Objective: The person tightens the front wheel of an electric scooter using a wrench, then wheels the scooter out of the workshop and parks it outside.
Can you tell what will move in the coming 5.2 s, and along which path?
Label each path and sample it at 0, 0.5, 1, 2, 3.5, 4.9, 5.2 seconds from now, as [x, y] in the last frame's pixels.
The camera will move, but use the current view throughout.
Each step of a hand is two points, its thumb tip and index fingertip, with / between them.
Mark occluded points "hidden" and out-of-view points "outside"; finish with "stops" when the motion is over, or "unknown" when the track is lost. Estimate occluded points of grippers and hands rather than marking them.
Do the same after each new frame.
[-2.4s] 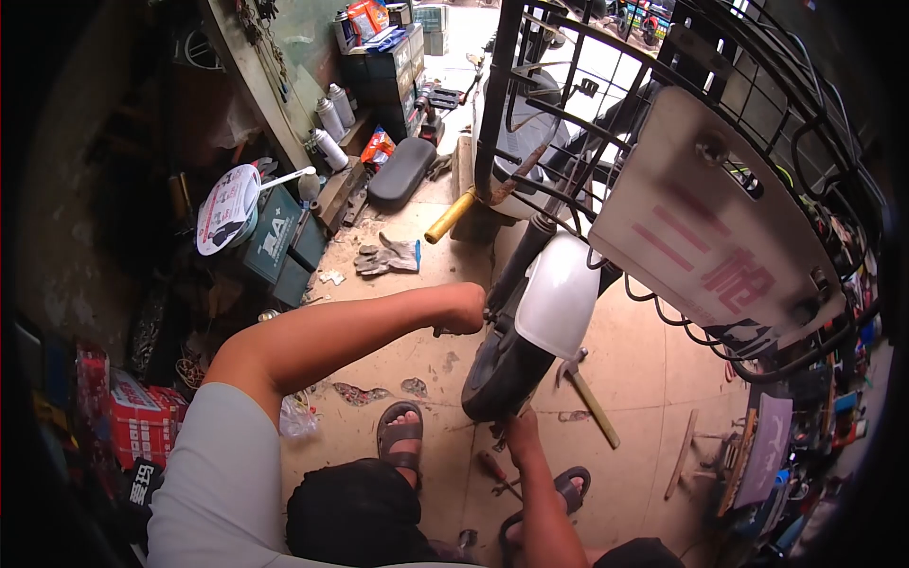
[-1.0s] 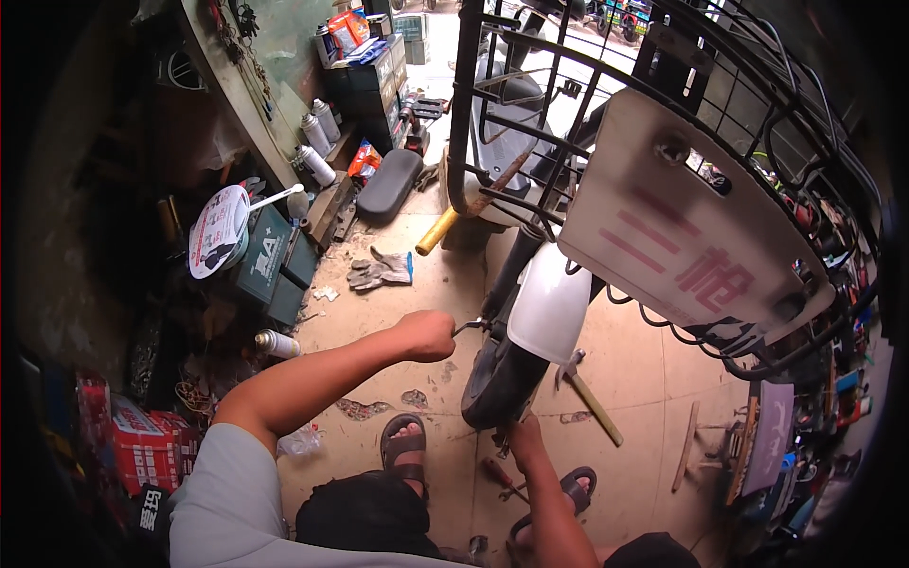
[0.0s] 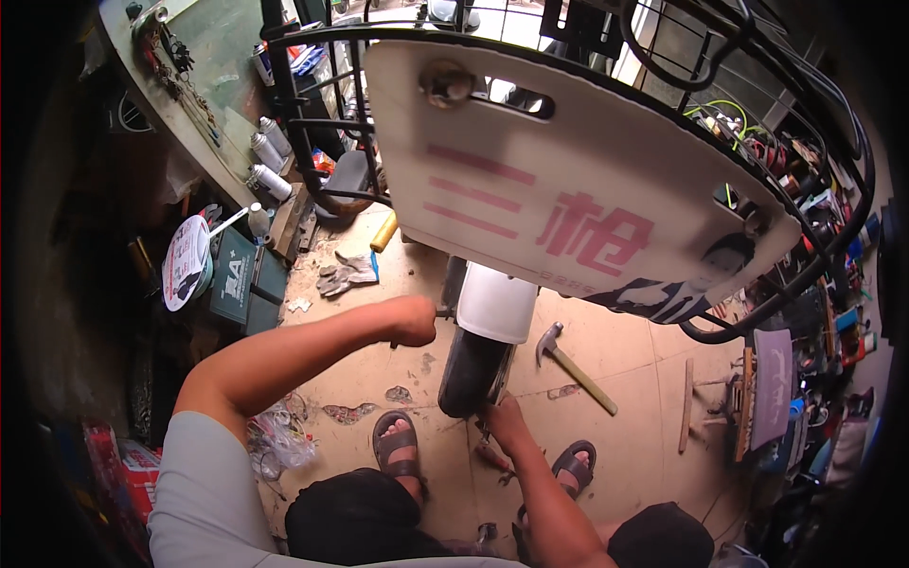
offset ring wrench: [438, 314] [388, 318] [418, 315] [411, 300] [408, 301] [428, 319] [408, 332]
locking pliers: [496, 396] [490, 393] [489, 395] [485, 393] [485, 411] stops
left hand: [419, 334]/[411, 338] [399, 336]/[394, 329] [412, 330]/[399, 333] [427, 305]/[426, 307] [423, 316]/[411, 311] [424, 330]/[415, 335] [417, 329]/[406, 335]

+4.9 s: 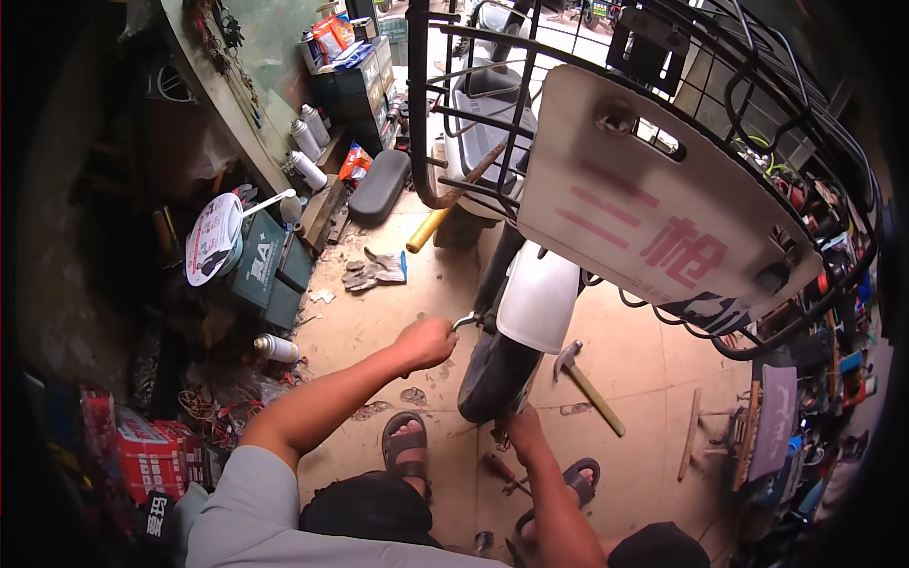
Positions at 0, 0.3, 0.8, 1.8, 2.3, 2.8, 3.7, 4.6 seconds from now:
electric scooter with front basket: [537, 220] [537, 220] [537, 220] [537, 220] [537, 220] [534, 246] [508, 239] [524, 180]
offset ring wrench: [456, 325] [436, 335] [441, 325] [458, 327] [409, 345] [495, 397] [405, 341] [374, 389]
locking pliers: [506, 423] [507, 430] [538, 421] [516, 417] [498, 422] [499, 444] [499, 462] [554, 373]
left hand: [451, 335]/[441, 339] [445, 333]/[435, 338] [442, 339]/[436, 330] [452, 347]/[442, 349] [408, 359]/[408, 358] [508, 406]/[494, 341] [422, 347]/[411, 315] [384, 388]/[380, 377]
right hand: [499, 407]/[497, 410] [494, 406]/[493, 411] [503, 404]/[501, 412] [494, 403]/[494, 410] [495, 407]/[492, 408] [497, 408]/[507, 401] [498, 489]/[489, 479] [526, 422]/[552, 399]

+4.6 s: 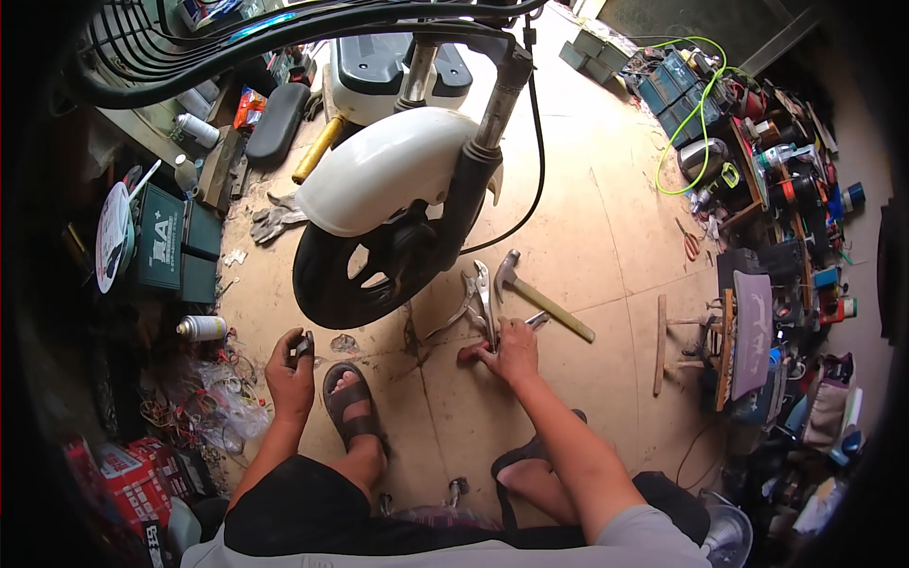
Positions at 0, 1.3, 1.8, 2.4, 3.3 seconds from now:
offset ring wrench: [301, 346] [566, 249] [640, 268] [706, 287] [706, 287]
locking pliers: [477, 302] [819, 469] [703, 388] [763, 258] [763, 258]
claw hammer with yellow-green handle: [543, 300] [543, 300] [543, 300] [524, 298] [579, 323]
red-handled screwdriver: [473, 354] [473, 354] [508, 329] [538, 336] [586, 347]
small dark spanner: [534, 322] hidden [532, 329] [559, 325] [599, 319]
left hand: [308, 344]/[302, 332] [629, 291]/[637, 303] [500, 346]/[496, 321] [495, 348]/[492, 338] [598, 346]/[589, 355]
right hand: [479, 351]/[504, 322] [610, 345]/[613, 332] [551, 393]/[553, 393] [576, 315]/[590, 297] [583, 356]/[578, 354]

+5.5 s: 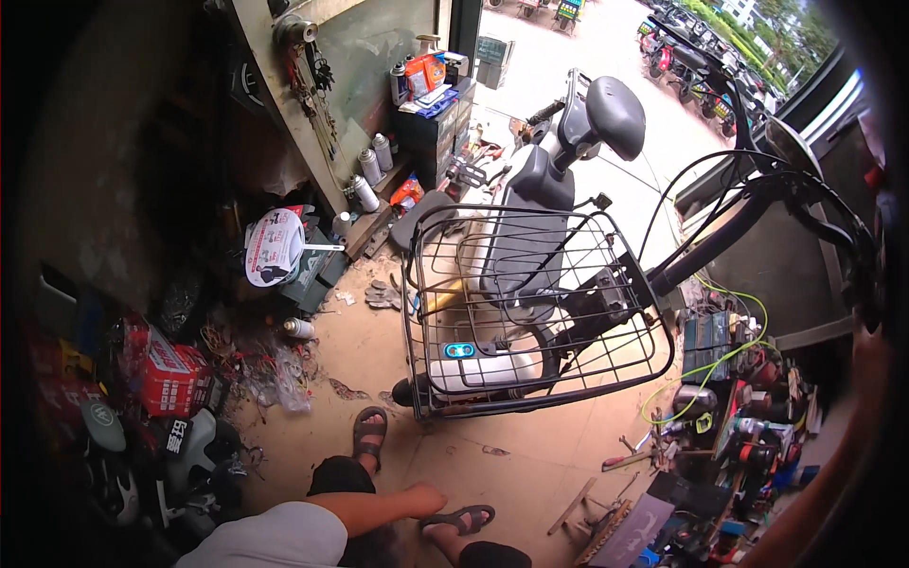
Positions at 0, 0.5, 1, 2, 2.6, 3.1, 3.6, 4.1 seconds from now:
electric scooter with front basket: [533, 256] [573, 217] [604, 206] [662, 173] [602, 190] [602, 203] [622, 206] [581, 210]
left hand: [431, 512]/[434, 507] [398, 543]/[401, 524] [608, 537]/[596, 511] [842, 346]/[818, 335] [810, 345]/[792, 364] [792, 361]/[787, 377] [799, 299]/[797, 304] [777, 266]/[776, 269]
right hand: [857, 313]/[871, 299] [834, 322]/[843, 317] [832, 322]/[820, 324] [814, 306]/[798, 296] [728, 110]/[711, 72] [640, 83]/[633, 82] [713, 73]/[713, 70] [645, 87]/[620, 62]

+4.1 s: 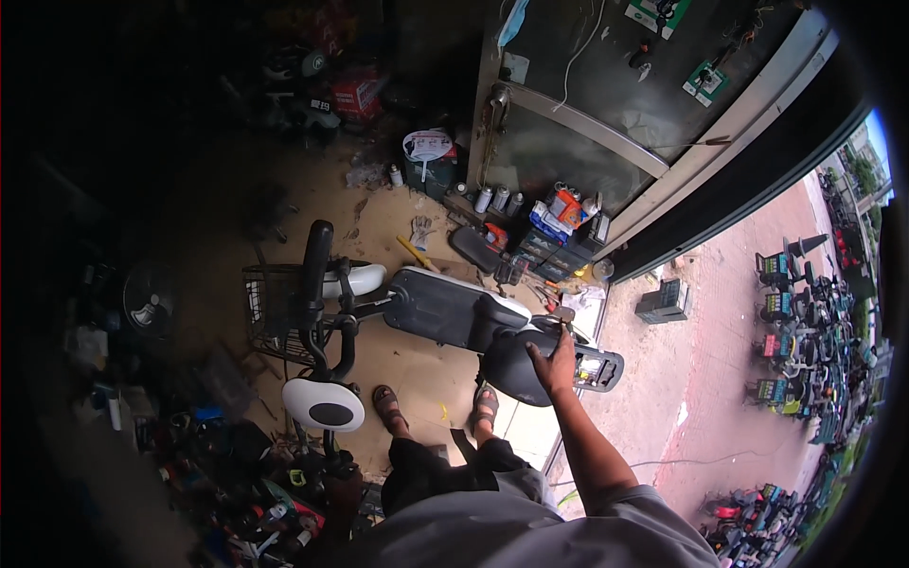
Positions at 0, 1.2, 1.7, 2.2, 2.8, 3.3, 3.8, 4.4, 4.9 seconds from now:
electric scooter with front basket: [440, 312] [451, 334] [449, 330] [448, 326] [432, 315] [432, 326] [457, 333] [545, 356] [679, 405]
left hand: [354, 461]/[350, 454] [320, 455]/[319, 446] [337, 388]/[330, 380] [322, 346]/[317, 345] [294, 326]/[291, 329] [285, 398]/[277, 396] [307, 423]/[304, 429] [415, 421]/[402, 418] [637, 432]/[631, 417]
right hand: [532, 347]/[564, 328] [576, 362]/[559, 371] [547, 359]/[580, 342] [540, 348]/[561, 320] [518, 335]/[543, 310] [510, 370]/[525, 347] [525, 393]/[543, 370] [561, 396]/[578, 380] [609, 449]/[618, 442]

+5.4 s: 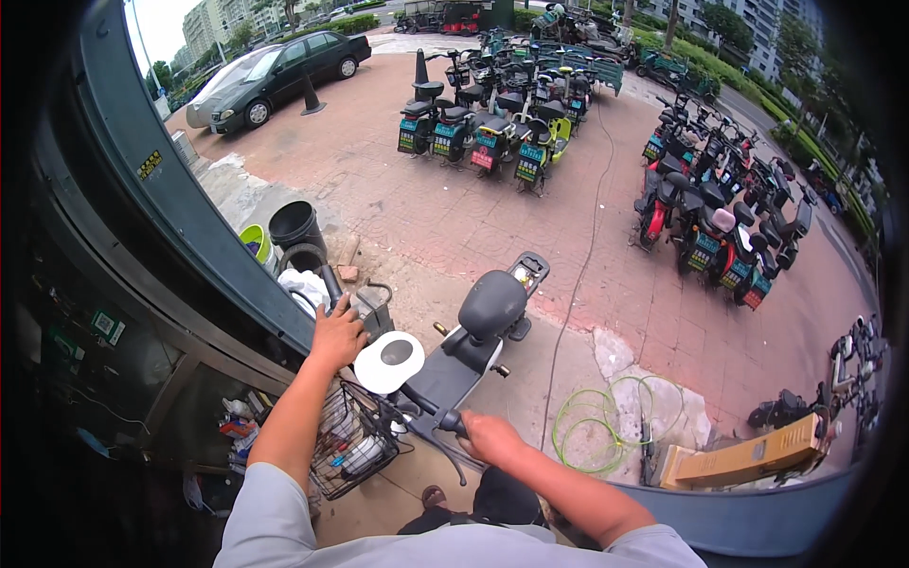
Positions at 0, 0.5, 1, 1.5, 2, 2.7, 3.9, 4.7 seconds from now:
electric scooter with front basket: [440, 376] [536, 276] [574, 208] [593, 176] [603, 157] [618, 132] [625, 130] [609, 136]
left hand: [367, 336]/[359, 330] [463, 238]/[453, 234] [514, 180]/[504, 179] [537, 153]/[529, 152] [554, 139]/[546, 138] [617, 140]/[613, 141] [632, 144]/[623, 148] [621, 161]/[613, 160]
right hand: [462, 440]/[468, 426] [546, 304]/[549, 298] [585, 219]/[584, 215] [600, 180]/[600, 177] [609, 163]/[608, 159] [610, 143]/[612, 146] [618, 129]/[613, 115] [600, 135]/[589, 123]

